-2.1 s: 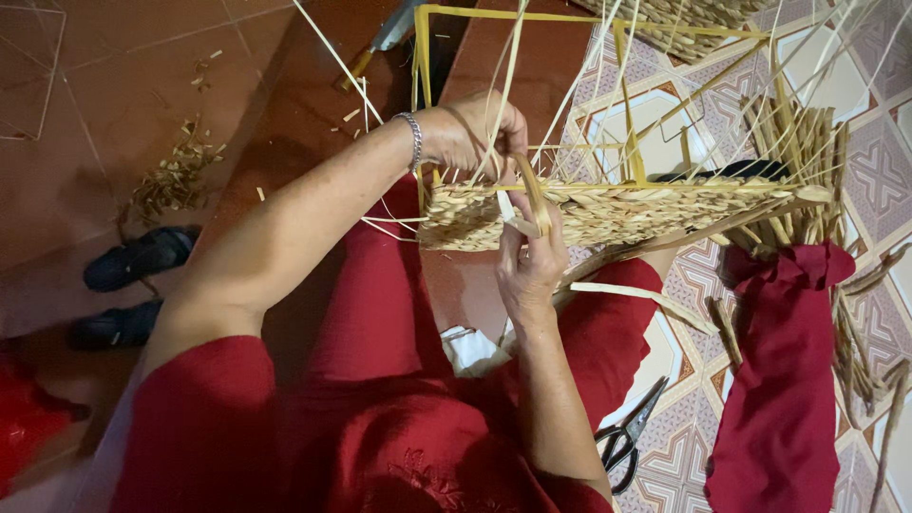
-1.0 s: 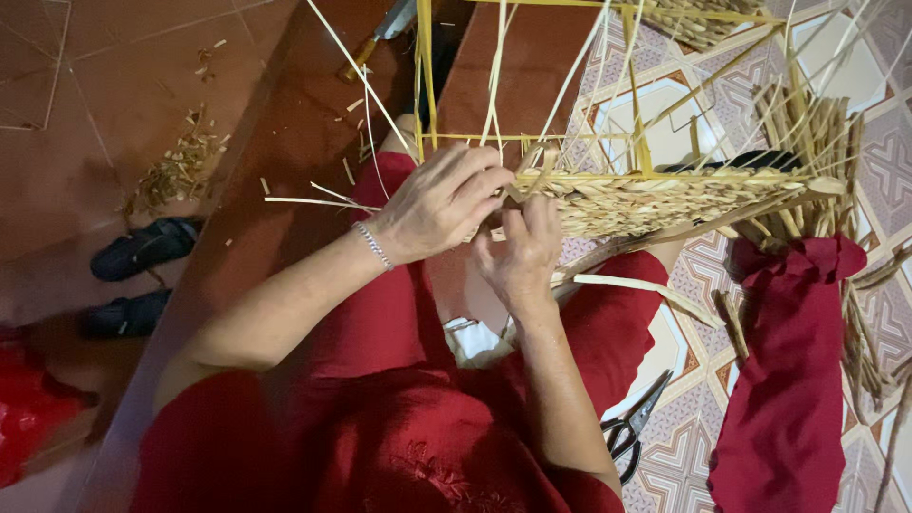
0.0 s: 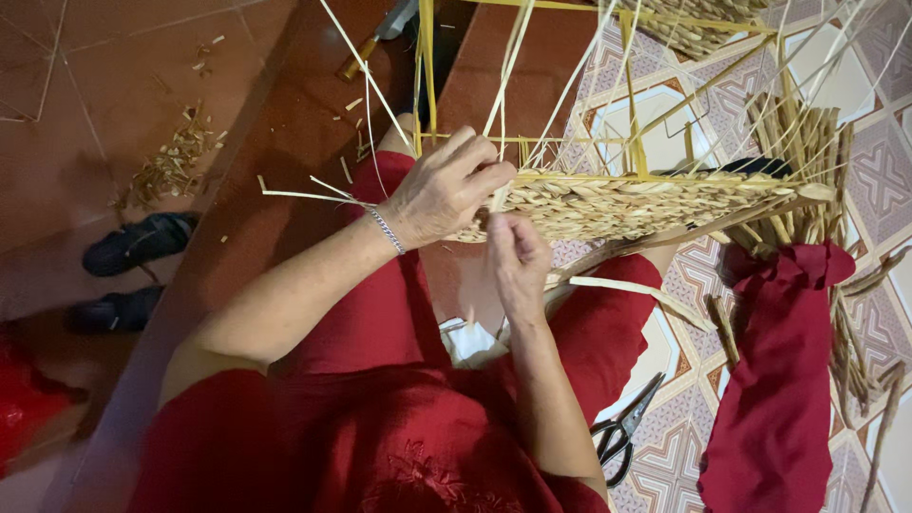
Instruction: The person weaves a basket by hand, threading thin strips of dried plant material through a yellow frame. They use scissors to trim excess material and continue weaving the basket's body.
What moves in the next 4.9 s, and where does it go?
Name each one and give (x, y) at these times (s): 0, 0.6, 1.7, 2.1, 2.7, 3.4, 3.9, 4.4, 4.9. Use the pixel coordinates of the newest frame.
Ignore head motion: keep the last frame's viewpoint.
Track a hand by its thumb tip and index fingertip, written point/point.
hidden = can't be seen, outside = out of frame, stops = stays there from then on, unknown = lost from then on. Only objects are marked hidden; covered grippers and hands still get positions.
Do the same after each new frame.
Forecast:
dried plant strip: (497, 204) (556, 239) (532, 153) (522, 142) (519, 147) (524, 148) (553, 220) (554, 219) (545, 205)
left hand: (501, 184)/(506, 168) (500, 177)/(512, 157) (527, 134)/(536, 130) (534, 153)/(543, 140) (550, 136)/(541, 158) (526, 173)/(532, 165) (520, 169)/(544, 172) (550, 165)/(544, 173) (544, 158)/(541, 166)
right hand: (498, 222)/(489, 226) (569, 248)/(572, 227) (571, 167)/(545, 182) (532, 210)/(538, 187) (532, 211)/(534, 185) (532, 193)/(536, 197) (579, 255)/(582, 258) (570, 244)/(587, 222) (551, 213)/(563, 227)

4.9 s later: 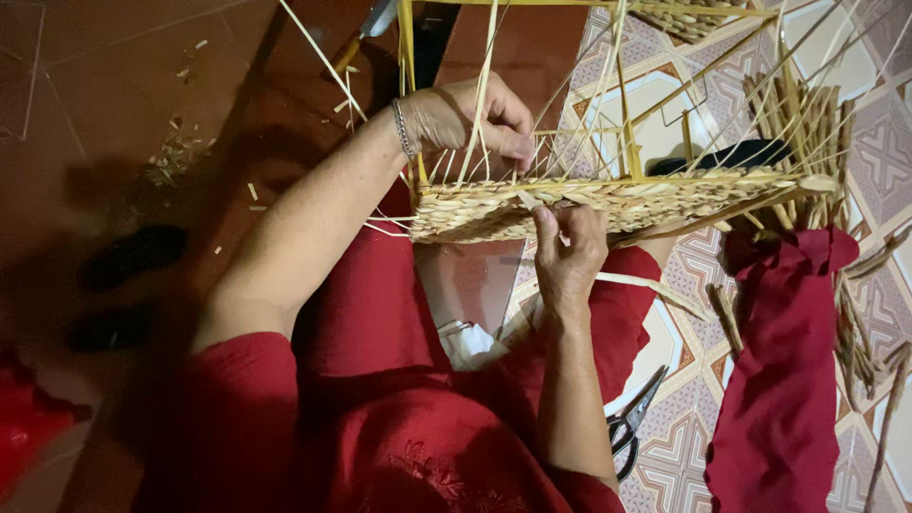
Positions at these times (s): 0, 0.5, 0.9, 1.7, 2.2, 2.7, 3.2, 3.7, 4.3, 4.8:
dried plant strip: (534, 204) (539, 214) (540, 171) (536, 158) (544, 163) (542, 160) (520, 212) (527, 217) (553, 254) (535, 162)
left hand: (530, 158)/(527, 166) (536, 100)/(557, 110) (521, 156)/(559, 112) (527, 167)/(542, 147) (519, 186)/(518, 171) (526, 179)/(536, 168) (512, 155)/(537, 164) (516, 159)/(536, 169) (533, 145)/(558, 142) (518, 170)/(557, 123)
right hand: (541, 212)/(554, 225) (562, 251)/(554, 234) (559, 195)/(560, 233) (522, 224)/(530, 197) (526, 218)/(535, 194) (529, 201)/(539, 199) (523, 246)/(530, 252) (529, 241)/(542, 230) (565, 251)/(561, 236) (552, 191)/(553, 221)

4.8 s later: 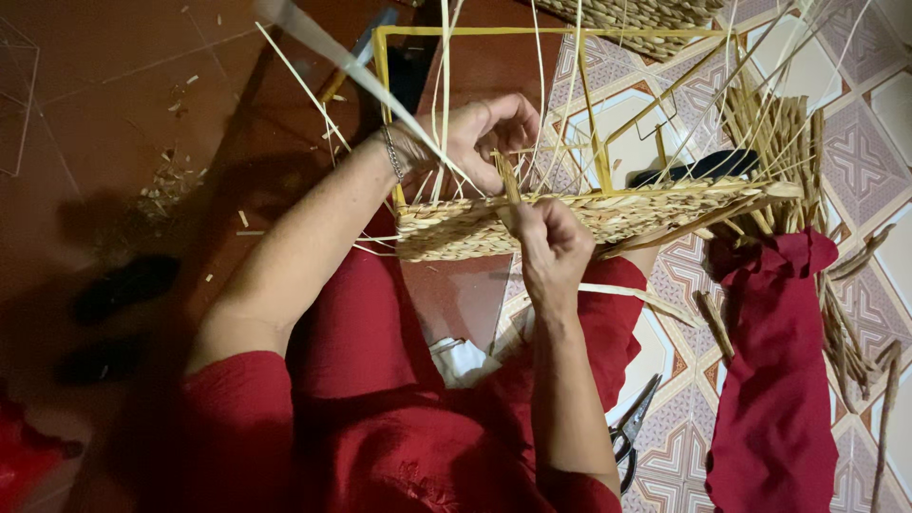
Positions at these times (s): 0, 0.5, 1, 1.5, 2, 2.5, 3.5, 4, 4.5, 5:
woven basket with yellow frame: (584, 207) (583, 211) (582, 214) (584, 211) (584, 213) (587, 211) (586, 213) (587, 210) (619, 205) (586, 210)
dried plant strip: (509, 180) (509, 177) (503, 186) (504, 186) (501, 192) (535, 224) (523, 230) (536, 228) (540, 179) (516, 179)
left hand: (495, 187)/(529, 142) (508, 158)/(525, 147) (509, 186)/(517, 181) (517, 197)/(518, 184) (498, 195)/(529, 184) (520, 181)/(523, 182) (521, 169)/(523, 168) (528, 152)/(545, 146) (514, 187)/(537, 167) (512, 165)/(535, 155)
right hand: (527, 207)/(530, 235) (532, 225)/(534, 212) (517, 236)/(519, 212) (513, 228)/(523, 211) (527, 223)/(531, 233) (555, 237)/(561, 243) (533, 240)/(546, 250) (559, 253)/(556, 238) (544, 183)/(563, 180) (531, 232)/(536, 214)

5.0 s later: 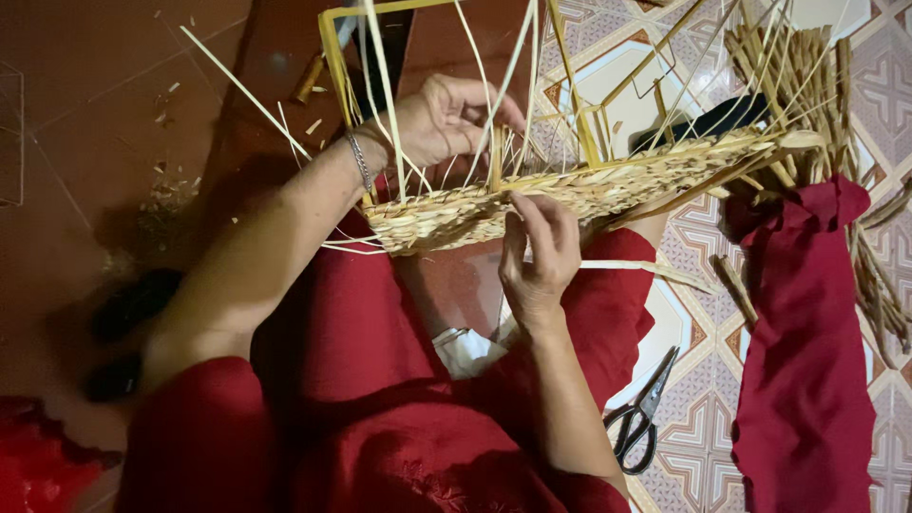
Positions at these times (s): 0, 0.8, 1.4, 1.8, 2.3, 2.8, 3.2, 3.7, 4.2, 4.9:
woven basket with yellow frame: (574, 184) (574, 187) (580, 185) (579, 182) (577, 182) (609, 169) (573, 178) stops
dried plant strip: (496, 157) (493, 171) (497, 172) (514, 201) (531, 209) (517, 155) (510, 150) (505, 157) (510, 156) (515, 162)
left hand: (490, 142)/(514, 128) (493, 181)/(502, 166) (495, 179)/(520, 150) (493, 170)/(512, 154) (501, 168)/(515, 162) (494, 180)/(518, 160) (512, 149)/(524, 106) (492, 138)/(509, 143) (524, 143)/(522, 135) (521, 175)/(526, 162)
right hand: (517, 212)/(518, 194) (513, 214)/(512, 191) (507, 194)/(519, 193) (524, 225)/(532, 233) (567, 230)/(569, 232) (543, 172)/(544, 171) (556, 198)/(562, 187) (537, 219)/(528, 187) stops

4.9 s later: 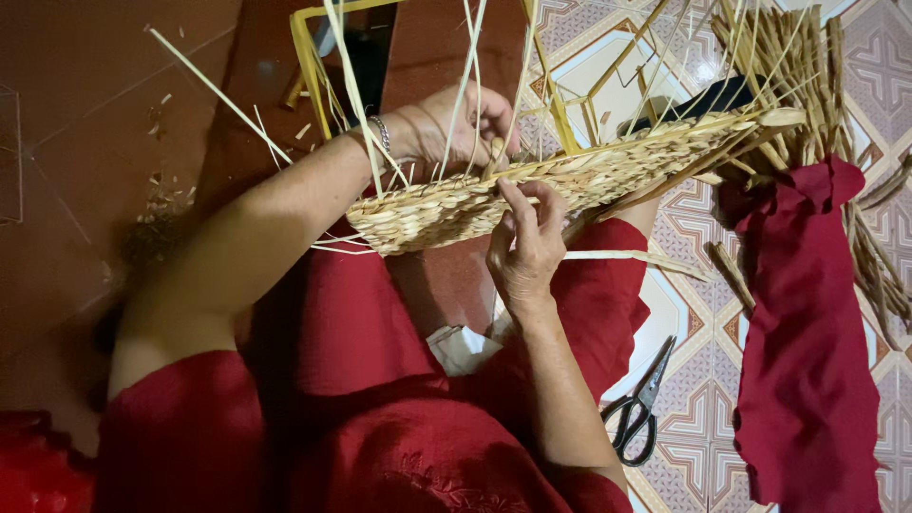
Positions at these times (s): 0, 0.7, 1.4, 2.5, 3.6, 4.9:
dried plant strip: (496, 154) (488, 158) (515, 195) (506, 142) (503, 159) (522, 184)
left hand: (503, 167)/(507, 153) (502, 173)/(506, 160) (505, 153)/(503, 156) (507, 140)/(514, 102) (504, 157)/(519, 150) (510, 157)/(520, 151)
right hand: (517, 214)/(507, 180) (508, 173)/(519, 171) (536, 211)/(543, 212) (539, 178)/(541, 174) (521, 207)/(516, 176) (540, 196)/(545, 199)

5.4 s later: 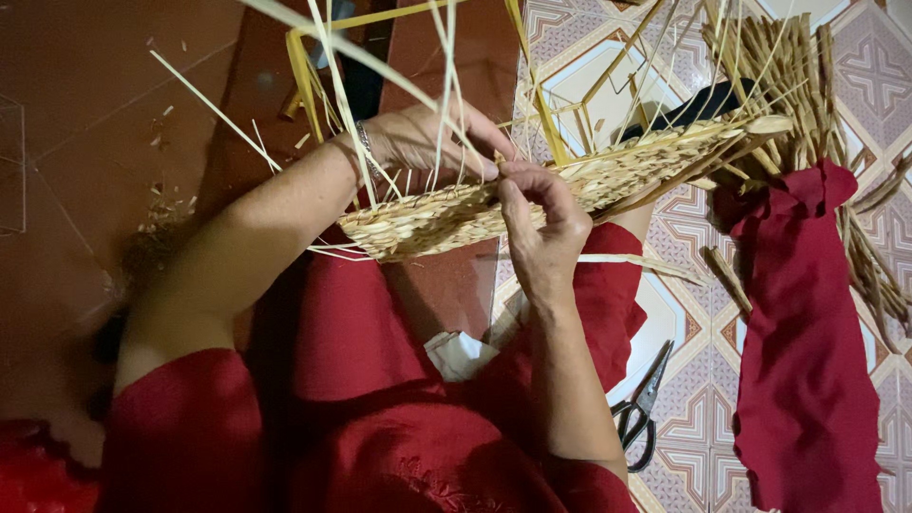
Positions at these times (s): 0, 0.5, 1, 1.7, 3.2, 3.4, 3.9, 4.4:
woven basket with yellow frame: (556, 171) (552, 175) (551, 177) (553, 176) (537, 175) (548, 180) (501, 191) (501, 191)
dried plant strip: (500, 162) (513, 171) (520, 178) (522, 181) hidden hidden hidden hidden
pale dried plant strip: (630, 258) (630, 258) (630, 258) (630, 258) (630, 258) (616, 272) (630, 267) (644, 286)
left hand: (493, 178)/(511, 159) (513, 161)/(509, 143) (516, 172)/(518, 168) (517, 176)/(515, 182) (383, 180)/(374, 185) (375, 184)/(368, 191) (450, 282)/(451, 275) (577, 292)/(579, 289)
right hand: (509, 185)/(514, 180) (528, 212)/(527, 185) (532, 204)/(524, 179) (523, 191)/(539, 183) (565, 163)/(575, 152) (621, 237)/(615, 234) (585, 266)/(572, 259) (495, 342)/(494, 335)

